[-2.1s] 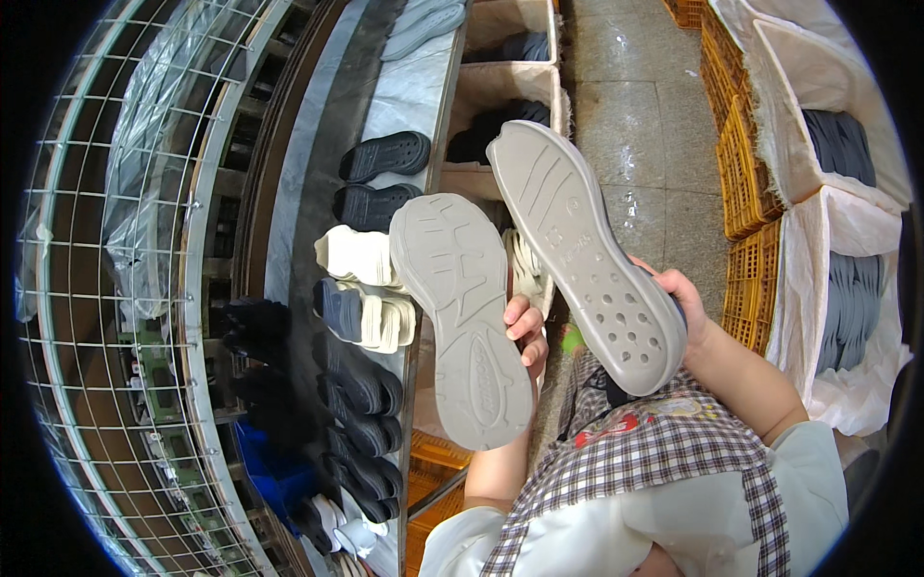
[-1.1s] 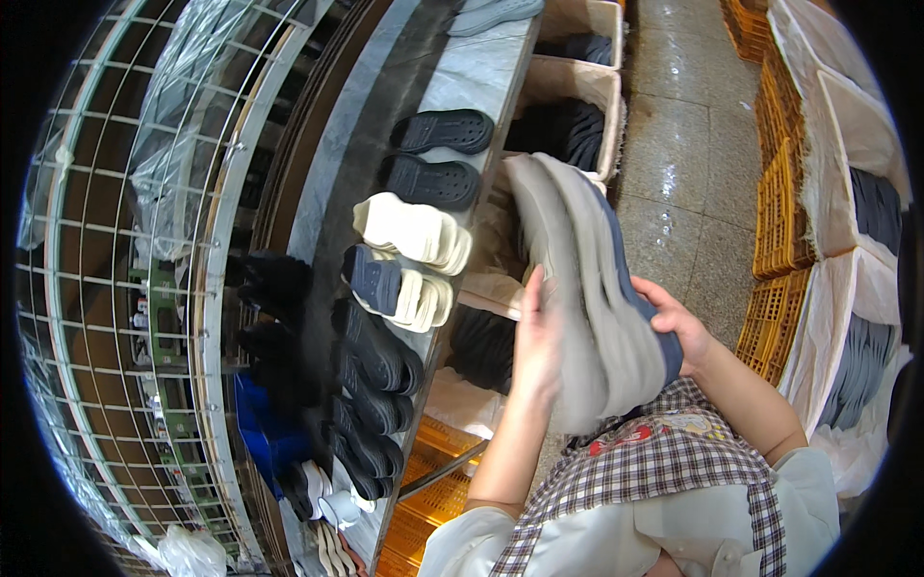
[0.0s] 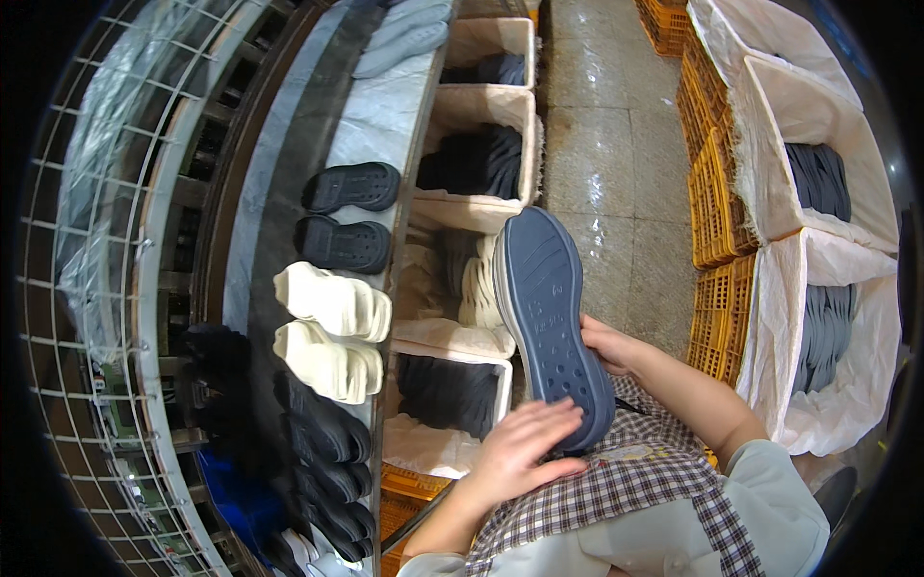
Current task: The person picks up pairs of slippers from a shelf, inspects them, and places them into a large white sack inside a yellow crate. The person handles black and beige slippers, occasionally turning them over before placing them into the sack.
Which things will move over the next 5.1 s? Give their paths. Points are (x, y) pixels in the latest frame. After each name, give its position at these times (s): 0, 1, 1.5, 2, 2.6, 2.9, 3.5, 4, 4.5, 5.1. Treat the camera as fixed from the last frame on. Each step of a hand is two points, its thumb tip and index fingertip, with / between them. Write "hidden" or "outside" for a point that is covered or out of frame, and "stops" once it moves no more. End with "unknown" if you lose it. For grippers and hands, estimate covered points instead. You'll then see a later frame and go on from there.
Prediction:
stack of beige and navy soles: (525, 317) (405, 278) (436, 285) (439, 263) hidden hidden hidden hidden hidden hidden
navy slipper sole: (556, 325) (418, 285) hidden hidden hidden hidden hidden hidden hidden hidden
stack of black slipper soles: (217, 351) (217, 351) (217, 351) (217, 351) (217, 351) (217, 351) (217, 351) (220, 339) (214, 391) outside
left hand: (574, 453)/(563, 405) (420, 281)/(392, 272) (437, 287)/(413, 276) (575, 391)/(575, 366) (252, 440)/(238, 437) (243, 399)/(252, 395) (234, 382)/(251, 374) (236, 342)/(248, 341) (238, 423)/(241, 410) outside/(424, 570)
right hand: (567, 344)/(552, 311) (623, 386)/(623, 385) (610, 390)/(609, 390) (612, 364)/(611, 358) (568, 377)/(569, 374) (565, 443)/(572, 436) (568, 467)/(576, 457) (582, 477)/(589, 469) (578, 471)/(583, 460) (520, 576)/(532, 551)

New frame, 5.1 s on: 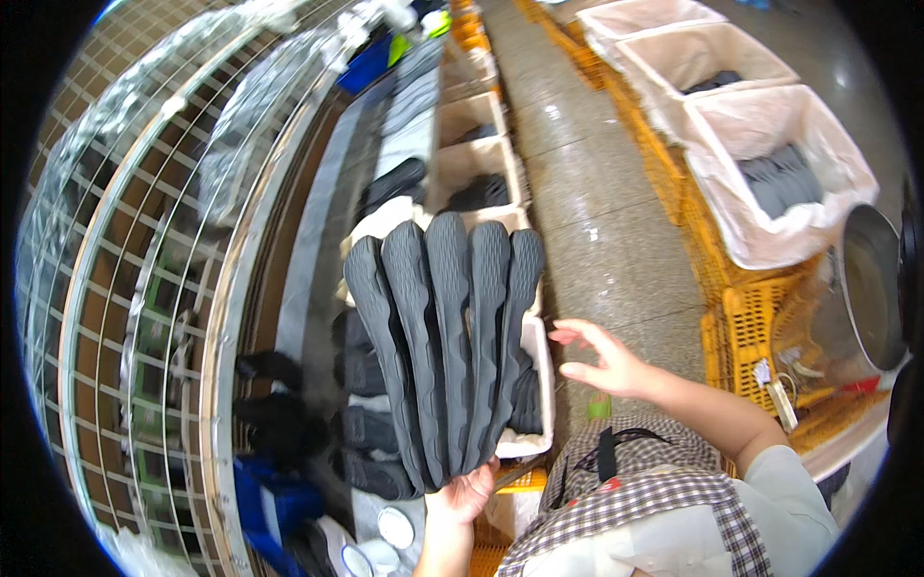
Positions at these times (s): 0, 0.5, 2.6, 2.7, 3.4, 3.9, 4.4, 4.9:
stack of black slipper soles: (445, 339) (595, 280) (861, 281) (862, 279) (853, 296) (895, 254) (876, 242) (789, 192)
left hand: (428, 445)/(463, 427) (525, 368)/(539, 332) (865, 247)/(873, 222) (864, 251)/(873, 226) (852, 283)/(866, 272) unknown
right hand: (563, 369)/(557, 321) (697, 257)/(653, 246) (729, 510)/(723, 500) (727, 512)/(722, 503) (707, 525)/(702, 519) (728, 512)/(723, 507) (731, 507)/(725, 504) (748, 496)/(742, 492)

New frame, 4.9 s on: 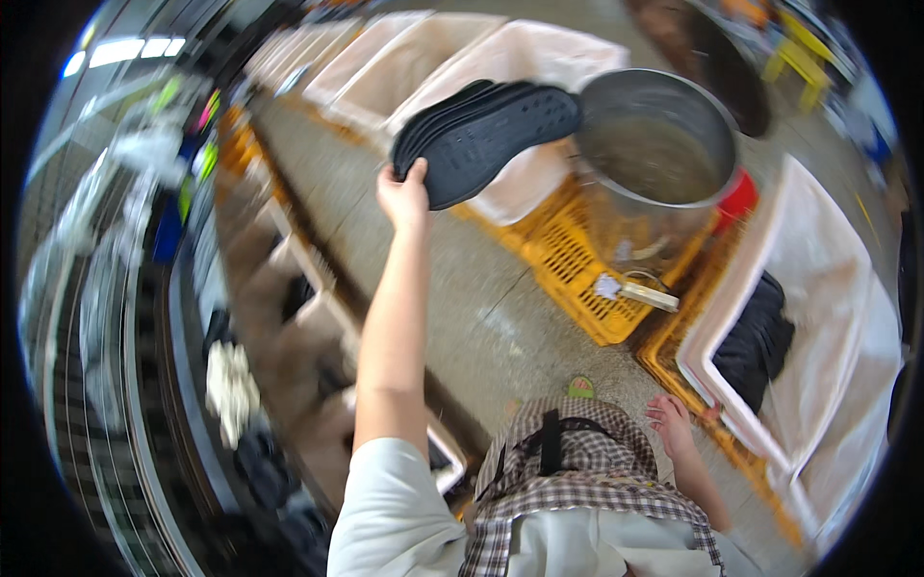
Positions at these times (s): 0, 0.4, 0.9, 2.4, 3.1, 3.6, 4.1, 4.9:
stack of black slipper soles: (481, 137) (353, 393) (403, 463) (348, 462) (348, 462) (348, 462) (348, 462) hidden
stack of black slipper soles: hidden (219, 523) (219, 523) (219, 523) (241, 529) (228, 523) (239, 487) (380, 345)
left hand: (420, 157)/(404, 159) (349, 432)/(348, 437) (390, 479)/(382, 493) (255, 489)/(247, 480) (245, 538)/(261, 538) (241, 545)/(239, 537) (277, 551)/(282, 529) (339, 416)/(333, 381)
right hand: (664, 398)/(657, 399) (610, 370)/(607, 373) (586, 392)/(589, 397) (501, 374)/(503, 374) (539, 383)/(537, 380) (495, 391)/(501, 385) (433, 396)/(431, 385) (453, 246)/(421, 262)

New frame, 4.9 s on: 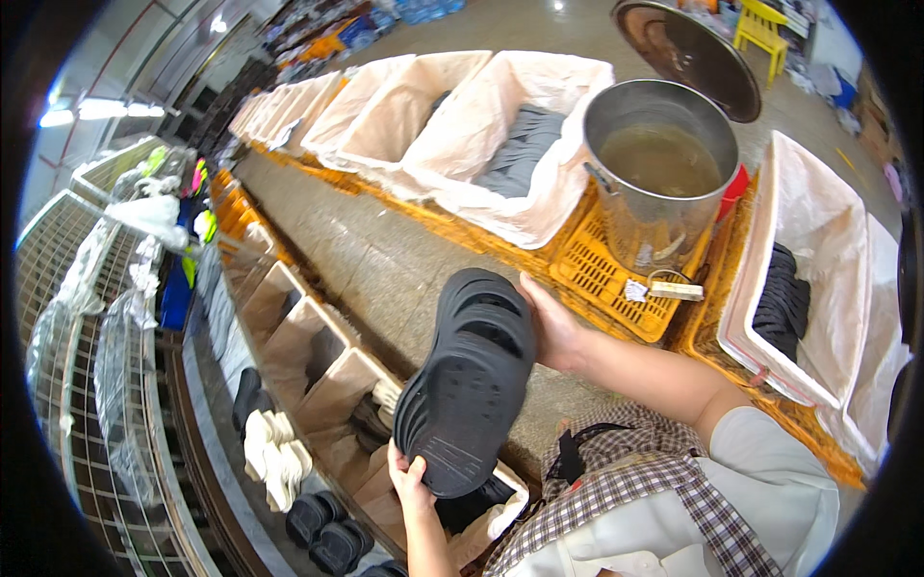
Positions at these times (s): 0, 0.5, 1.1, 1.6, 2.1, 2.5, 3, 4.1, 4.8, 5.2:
stack of black slipper soles: (465, 378) (502, 352) (527, 331) (603, 245) (654, 132) (658, 159) (654, 164) (644, 102) (357, 327) (413, 478)
left hand: (422, 461)/(404, 428) (427, 430)/(385, 399) (438, 411)/(397, 378) (455, 340)/(398, 308) (611, 115)/(604, 86) (637, 144)/(644, 120) (636, 157)/(643, 135) (592, 105)/(611, 74) (315, 359)/(286, 362) (389, 488)/(368, 478)
right hand: (525, 268)/(487, 291) (559, 253)/(525, 266) (599, 235)/(560, 254) (676, 191)/(637, 191) (732, 363)/(721, 362) (737, 383)/(729, 381) (732, 397)/(726, 395) (734, 358)/(728, 359) (696, 348)/(688, 351) (658, 353)/(654, 357)

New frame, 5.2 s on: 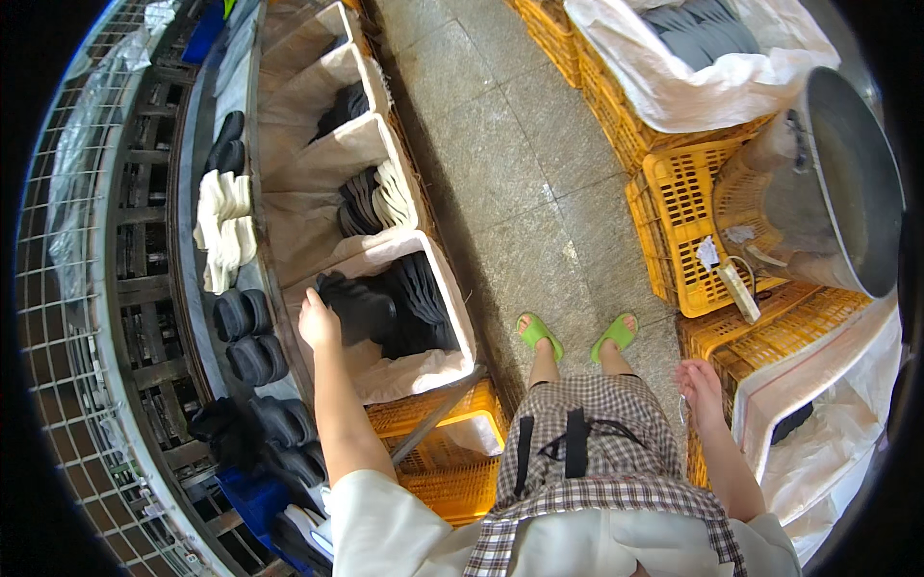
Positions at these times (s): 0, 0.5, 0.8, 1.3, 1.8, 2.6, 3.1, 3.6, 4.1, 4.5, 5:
stack of black slipper soles: (357, 309) (393, 321) (402, 317) (405, 330) (398, 324) stops
stack of black slipper soles: (217, 421) (217, 421) (217, 421) (217, 421) (217, 421) (217, 421) (217, 421) hidden hidden hidden (195, 396)
left hand: (327, 308)/(308, 289) (384, 320)/(383, 316) (397, 296)/(392, 294) (412, 340)/(402, 342) (419, 303)/(396, 293) (465, 317)/(436, 288) (203, 401)/(207, 397) (238, 432)/(249, 423) (235, 426)/(251, 422) (235, 415)/(242, 413) (217, 435)/(221, 427)
right hand: (692, 366)/(685, 364) (629, 382)/(627, 383) (609, 376)/(608, 378) (597, 364)/(597, 366) (604, 356)/(603, 358) (597, 337)/(596, 337) (538, 307)/(542, 309) (481, 317)/(484, 312) (502, 336)/(507, 330) (495, 340)/(504, 331) (343, 362)/(337, 332)

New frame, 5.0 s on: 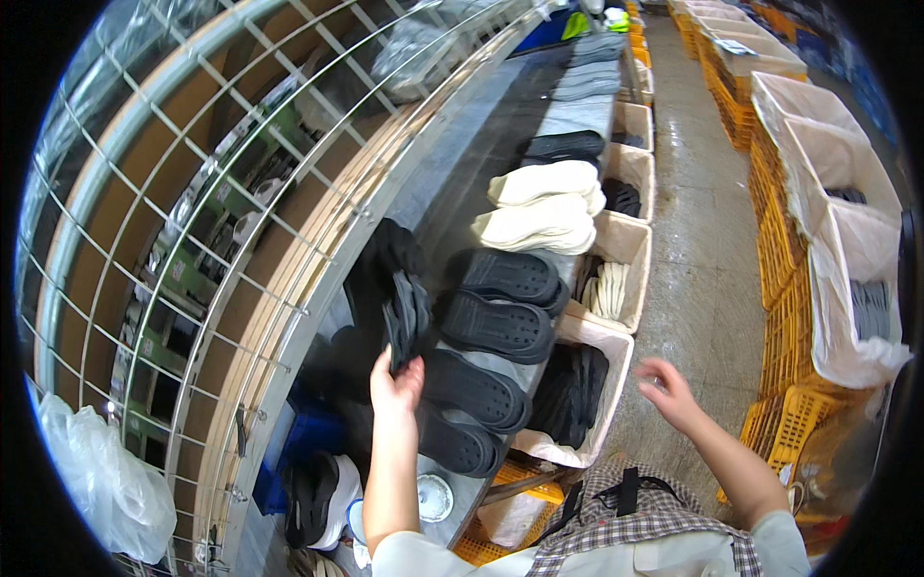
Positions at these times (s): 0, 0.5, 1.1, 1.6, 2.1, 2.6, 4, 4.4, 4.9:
stack of black slipper soles: (397, 293) (670, 388) (798, 494) (819, 483) (835, 484) (799, 526) hidden hidden hidden
left hand: (386, 345)/(394, 342) (625, 497)/(597, 454) (741, 511)/(746, 494) (768, 516)/(786, 464) (802, 503)/(804, 489) (758, 533)/(791, 487) unknown
right hand: (642, 390)/(645, 366) (724, 423)/(691, 392) (794, 517)/(793, 479) (797, 526)/(806, 499) (788, 544)/(817, 528) (765, 557)/(774, 534) unknown

